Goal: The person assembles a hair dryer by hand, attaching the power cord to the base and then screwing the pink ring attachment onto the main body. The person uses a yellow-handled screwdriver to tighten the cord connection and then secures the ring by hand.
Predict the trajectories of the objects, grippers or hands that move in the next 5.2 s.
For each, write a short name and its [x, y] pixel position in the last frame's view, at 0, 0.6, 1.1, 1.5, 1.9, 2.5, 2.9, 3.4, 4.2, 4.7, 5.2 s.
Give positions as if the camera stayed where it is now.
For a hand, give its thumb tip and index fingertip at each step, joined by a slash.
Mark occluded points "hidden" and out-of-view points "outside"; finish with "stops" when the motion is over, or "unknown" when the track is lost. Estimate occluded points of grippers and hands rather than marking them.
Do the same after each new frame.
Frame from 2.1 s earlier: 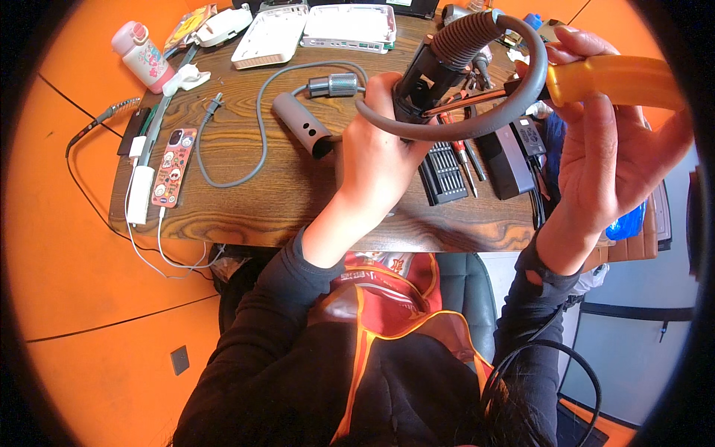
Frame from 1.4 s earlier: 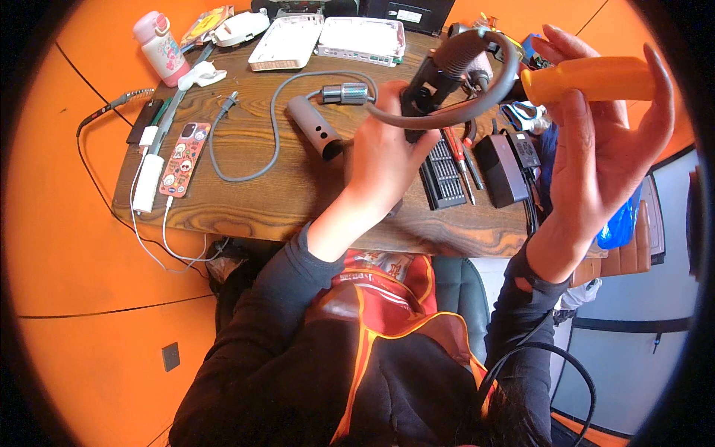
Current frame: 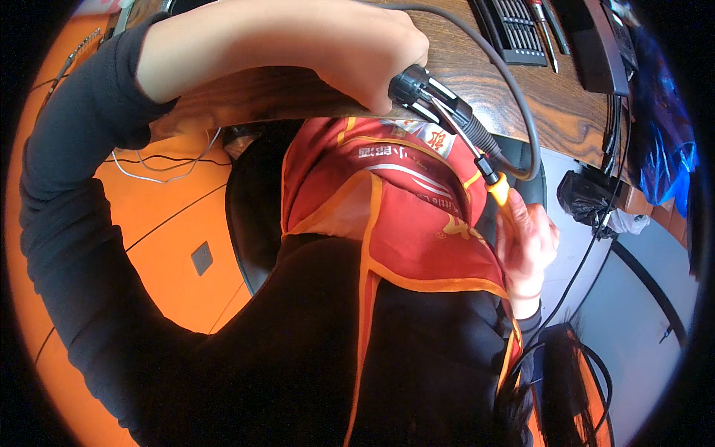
hair dryer with pink ring: [411, 87] [409, 87] [406, 90] [401, 95] [402, 93] [404, 86] [393, 88] [391, 100] [366, 101] [374, 108] outside
yellow-handled screwdriver: [495, 184] [495, 179] [506, 175] [496, 186] [491, 187] [501, 173] [489, 175] [471, 193] [461, 180] [466, 179] [591, 118]
left hand: [392, 107]/[384, 87] [405, 120]/[389, 95] [389, 102]/[389, 85] [383, 98]/[381, 86] [376, 99]/[378, 86] [388, 99]/[378, 86] [373, 92]/[374, 85] [366, 105]/[368, 85] [353, 113]/[354, 93] [356, 109]/[354, 90] outside
right hand: [501, 214]/[508, 188] [491, 206]/[504, 178] [505, 193]/[526, 178] [489, 211]/[512, 206] [487, 206]/[509, 192] [501, 192]/[502, 180] [479, 189]/[503, 180] [481, 195]/[488, 198] [473, 191]/[479, 191] [462, 190]/[475, 179] [581, 134]/[582, 103]

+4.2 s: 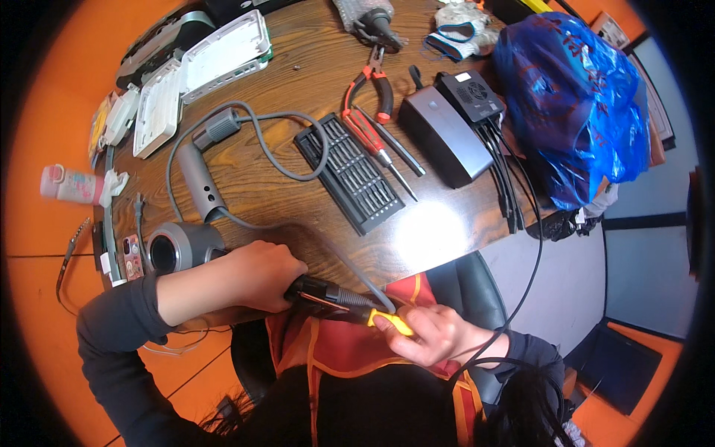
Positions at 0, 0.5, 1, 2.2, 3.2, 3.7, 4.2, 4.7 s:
hair dryer with pink ring: [296, 288] [304, 289] [236, 216] [246, 218] [243, 239] [239, 238] [218, 234] [246, 195]
grey handle sleeve tube: [199, 181] [199, 181] [199, 181] [199, 181] [207, 200] [153, 130] [118, 144] [103, 109]
yellow-handled screwdriver: [378, 318] [379, 318] [434, 245] [286, 227] stops
grey power cord: [221, 126] [221, 126] [221, 126] [221, 126] [221, 126] [215, 119] [184, 204] [168, 118]
left hand: [290, 300]/[287, 284] [292, 296]/[286, 282] [231, 262]/[223, 242] [243, 269]/[218, 231] [182, 174]/[194, 198] [145, 133]/[160, 130] [88, 127]/[126, 116] [75, 103]/[110, 85]
right hand: [388, 324]/[389, 323] [377, 328]/[384, 316] [446, 245]/[441, 216] [177, 236]/[123, 182] [176, 283]/[91, 176] [188, 306]/[134, 193] [175, 293]/[135, 230] [184, 215]/[159, 160]

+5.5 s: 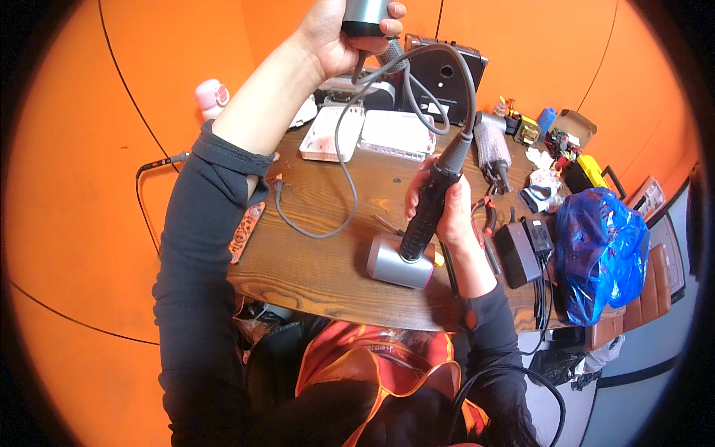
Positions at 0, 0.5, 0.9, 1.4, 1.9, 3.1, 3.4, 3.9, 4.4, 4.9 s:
hair dryer with pink ring: [420, 229] [417, 225] [419, 216] [425, 191] [419, 212] stops
grey handle sleeve tube: [365, 13] outside outside outside [107, 77] [262, 195] [318, 226] [318, 283] [366, 402] [398, 427]
grey power cord: [391, 58] [372, 14] outside [322, 81] [298, 171] [350, 216] [376, 241] [370, 258] [378, 328] [410, 351]
right hand: [459, 188]/[419, 166] [468, 177]/[416, 161] [472, 156]/[434, 140] [464, 83]/[450, 95] [341, 220]/[334, 208] [440, 235]/[449, 225] [470, 394]/[461, 389] [425, 370]/[411, 360] [438, 397]/[424, 380] [457, 372]/[423, 351]

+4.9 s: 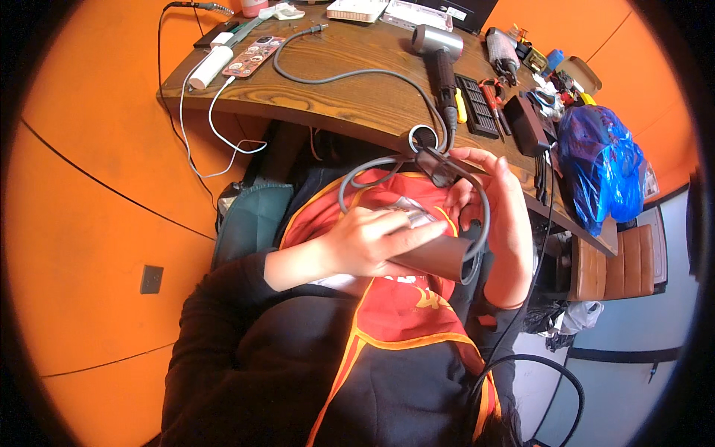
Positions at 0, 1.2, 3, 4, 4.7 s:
grey handle sleeve tube: [427, 253] [471, 186] [481, 208] [457, 121] [467, 133]
grey power cord: [433, 165] [612, 160] [551, 157] stops
left hand: [411, 271]/[443, 221] [430, 189]/[464, 161] [454, 191]/[478, 186] [457, 104]/[472, 103] [456, 119]/[472, 116]
right hand: [501, 153]/[454, 151] [652, 168]/[657, 154] [575, 183]/[564, 173] [529, 235]/[519, 244] [530, 206]/[506, 223]

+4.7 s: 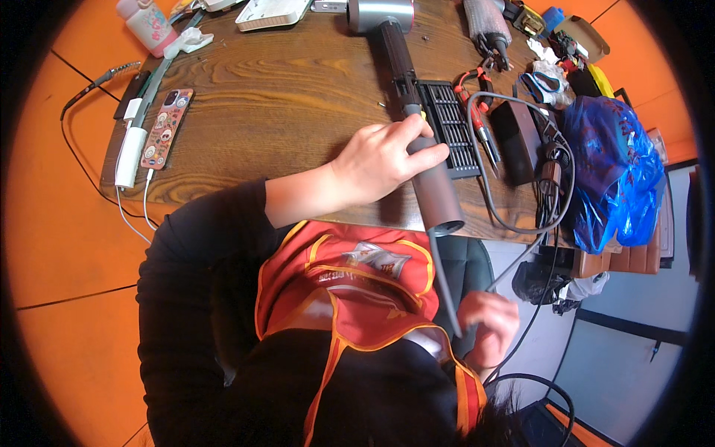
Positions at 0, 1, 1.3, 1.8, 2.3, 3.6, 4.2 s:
hair dryer with pink ring: [391, 45] [391, 45] [391, 45] [391, 45] [370, 24] [445, 80] [521, 107]
grey handle sleeve tube: [432, 184] [420, 165] [403, 123] [396, 86] [386, 87] [418, 187] [417, 242]
grey power cord: [550, 207] [541, 188] [544, 184] [546, 181] [548, 182] [539, 178] [539, 178]
left hand: [418, 163]/[440, 157] [421, 131]/[434, 153] [410, 94]/[417, 111] [403, 57]/[399, 74] [405, 63]/[402, 73] [413, 250]/[418, 226] [407, 275]/[411, 248]
right hand: [489, 324]/[466, 318] [422, 264]/[468, 210] [417, 276]/[454, 226] [416, 265]/[418, 226] [399, 278]/[393, 241] [470, 75]/[443, 57] [563, 80]/[551, 88]

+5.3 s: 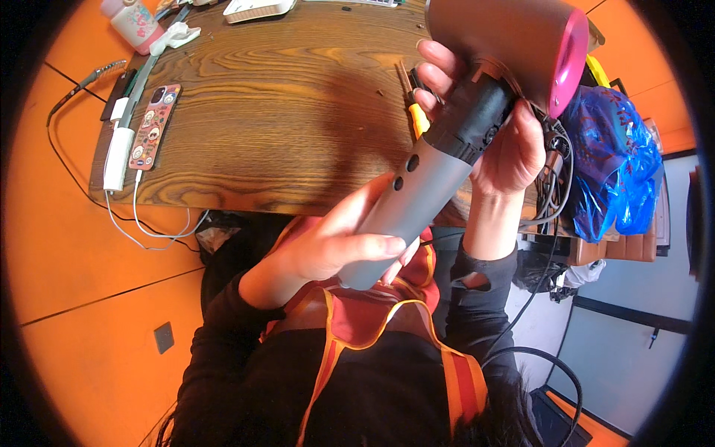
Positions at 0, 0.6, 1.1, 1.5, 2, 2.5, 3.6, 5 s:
hair dryer with pink ring: [492, 84] [467, 81] [453, 83] [421, 95] [402, 102] [414, 113] [485, 187] [399, 156]
grey handle sleeve tube: [408, 210] [403, 193] [400, 195] [395, 208] [390, 216] [388, 213] [401, 256] [377, 244]
left hand: [407, 248]/[426, 199] [414, 233]/[391, 183] [406, 232]/[382, 172] [416, 245]/[411, 190] [412, 249]/[411, 196] [410, 246]/[401, 194] [385, 296]/[385, 245] [406, 189]/[407, 170]
right hand: [549, 100]/[467, 37] [494, 75]/[465, 34] [473, 77]/[455, 39] [466, 87]/[434, 48] [446, 100]/[431, 59] [422, 133]/[452, 65] [570, 176]/[544, 113] [471, 101]/[471, 35]

